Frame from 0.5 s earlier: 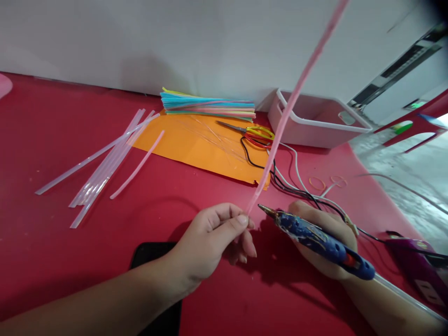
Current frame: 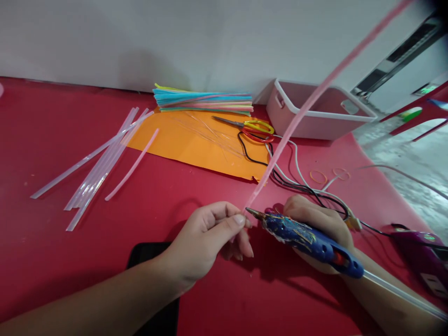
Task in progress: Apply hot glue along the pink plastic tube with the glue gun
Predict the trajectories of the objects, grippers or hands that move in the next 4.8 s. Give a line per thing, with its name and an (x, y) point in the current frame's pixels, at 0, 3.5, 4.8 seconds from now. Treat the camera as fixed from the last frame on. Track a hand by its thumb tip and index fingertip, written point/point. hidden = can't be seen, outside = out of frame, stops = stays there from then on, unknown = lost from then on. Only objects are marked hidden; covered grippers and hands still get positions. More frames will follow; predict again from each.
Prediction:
long pink plastic tube: (295, 121) (245, 85) (237, 80)
blue hot glue gun: (308, 240) (280, 150) (288, 153)
left hand: (251, 216)/(248, 229) (238, 201)/(226, 210) (227, 198)/(226, 205)
right hand: (286, 234)/(282, 231) (279, 153)/(303, 161) (290, 166)/(301, 168)

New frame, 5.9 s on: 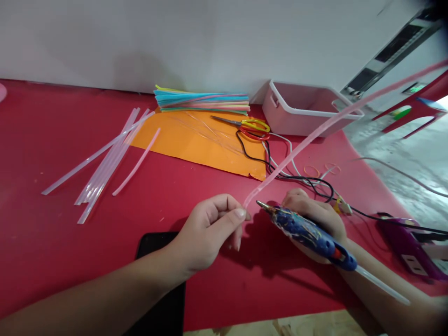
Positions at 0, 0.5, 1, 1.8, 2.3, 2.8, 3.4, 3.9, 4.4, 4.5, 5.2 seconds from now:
long pink plastic tube: (316, 133) (317, 154) (324, 163) (321, 161) (320, 158) (316, 154) (312, 146) (305, 141) stops
blue hot glue gun: (309, 235) (298, 238) (298, 240) (298, 236) (297, 234) (298, 234) (300, 233) (301, 231) (303, 228) (303, 228) (306, 227)
left hand: (255, 211)/(240, 225) (254, 216)/(242, 231) (254, 219)/(243, 232) (254, 219)/(248, 229) (250, 216)/(248, 229) (250, 216)/(248, 229) (250, 215)/(250, 230) stops
right hand: (284, 229)/(286, 226) (280, 231)/(276, 226) (280, 226)/(274, 222) (283, 222)/(277, 220) (283, 219)/(277, 217) (282, 217)/(277, 216) (284, 217)/(280, 216) (285, 214)/(280, 214) (288, 212)/(281, 212) (289, 213)/(281, 212) (290, 210)/(285, 211)

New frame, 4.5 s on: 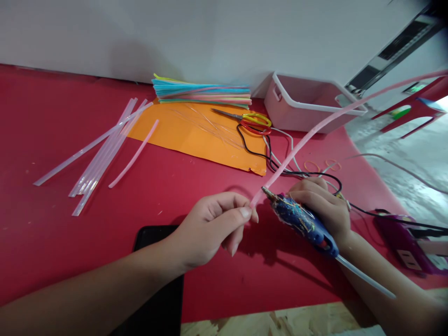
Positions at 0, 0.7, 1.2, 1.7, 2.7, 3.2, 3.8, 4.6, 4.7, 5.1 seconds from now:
long pink plastic tube: (311, 133) (311, 132) (309, 130) (316, 136) (320, 137) (334, 162) (332, 161) (329, 154) stops
blue hot glue gun: (304, 222) (307, 221) (307, 221) (307, 222) (305, 225) (309, 233) (304, 235) stops
right hand: (290, 207)/(282, 206) (291, 204)/(285, 205) (292, 205)/(285, 206) (291, 208)/(284, 207) (291, 211)/(284, 211) (289, 216)/(283, 217) stops

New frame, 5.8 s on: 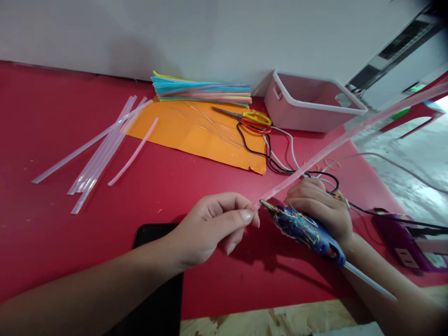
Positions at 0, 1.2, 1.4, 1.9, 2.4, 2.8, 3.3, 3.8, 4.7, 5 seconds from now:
long pink plastic tube: (328, 149) (324, 143) stops
blue hot glue gun: (306, 231) (309, 230) (310, 230) (310, 229) (310, 229) (311, 230) (312, 229) (315, 229) (318, 228) (321, 225)
right hand: (289, 214)/(283, 215) (292, 213)/(282, 212) (292, 213)/(282, 213) (294, 211)/(284, 213) (294, 213)/(284, 214) (294, 212)/(284, 214) (296, 212)/(284, 213) (297, 214)/(287, 212) (296, 210)/(287, 211) (295, 208)/(292, 208)

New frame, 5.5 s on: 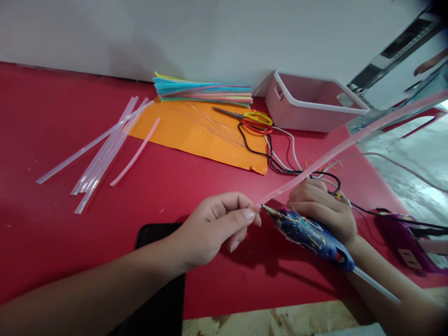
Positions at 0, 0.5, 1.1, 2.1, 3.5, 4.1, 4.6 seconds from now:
long pink plastic tube: (332, 153) (334, 146) (331, 137) (322, 136) (334, 159) (322, 133) (307, 126)
blue hot glue gun: (312, 237) (309, 234) (312, 229) (317, 224) (307, 233) (310, 227) (311, 222)
right hand: (293, 218)/(281, 218) (289, 214)/(282, 215) (294, 211)/(284, 212) (293, 209)/(289, 209) (286, 216)/(281, 217) (291, 212)/(284, 211) (290, 208)/(283, 207)

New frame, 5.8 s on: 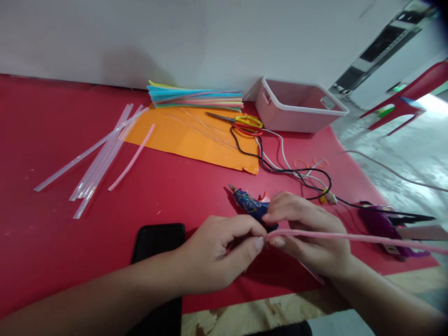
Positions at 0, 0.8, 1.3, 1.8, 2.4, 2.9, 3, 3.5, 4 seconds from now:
long pink plastic tube: (343, 237) (340, 200) (339, 191) (336, 175) (322, 161) (314, 165) (309, 167) (279, 179) (265, 196)
left hand: (262, 237)/(260, 254) (262, 236)/(257, 247) (262, 228)/(254, 237) (258, 224)/(249, 232) (245, 231)/(239, 236) (246, 237)/(239, 245) (245, 242)/(235, 250) (223, 240)/(210, 256) (206, 258)/(195, 281)
right hand: (268, 241)/(265, 227) (272, 215)/(278, 215) (284, 195)/(294, 195) (304, 179)/(309, 183) (322, 154)/(326, 159) (324, 142)/(329, 148) (324, 138)/(330, 145) (311, 131)/(331, 144) unknown

